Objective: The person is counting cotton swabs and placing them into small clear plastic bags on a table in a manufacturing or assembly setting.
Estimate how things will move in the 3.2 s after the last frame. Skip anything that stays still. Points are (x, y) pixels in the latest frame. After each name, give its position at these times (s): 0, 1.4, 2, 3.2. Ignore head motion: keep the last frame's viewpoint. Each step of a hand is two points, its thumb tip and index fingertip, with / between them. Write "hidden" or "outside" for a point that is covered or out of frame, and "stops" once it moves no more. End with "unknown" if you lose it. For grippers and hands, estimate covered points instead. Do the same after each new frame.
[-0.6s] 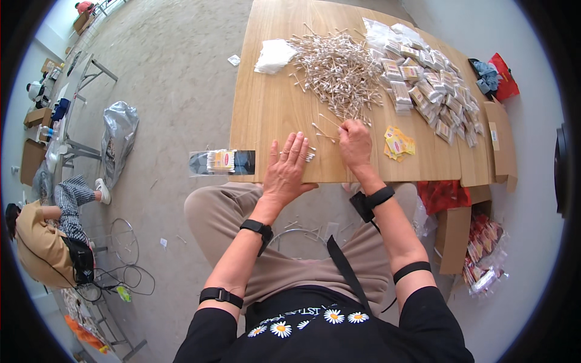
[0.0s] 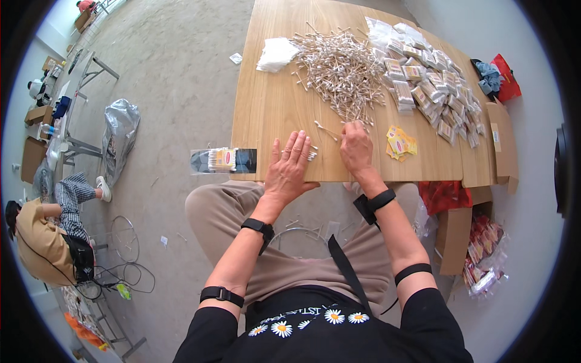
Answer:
right hand: (344, 137)/(344, 133) (340, 128)/(341, 128) (343, 119)/(344, 118) (350, 120)/(353, 115)

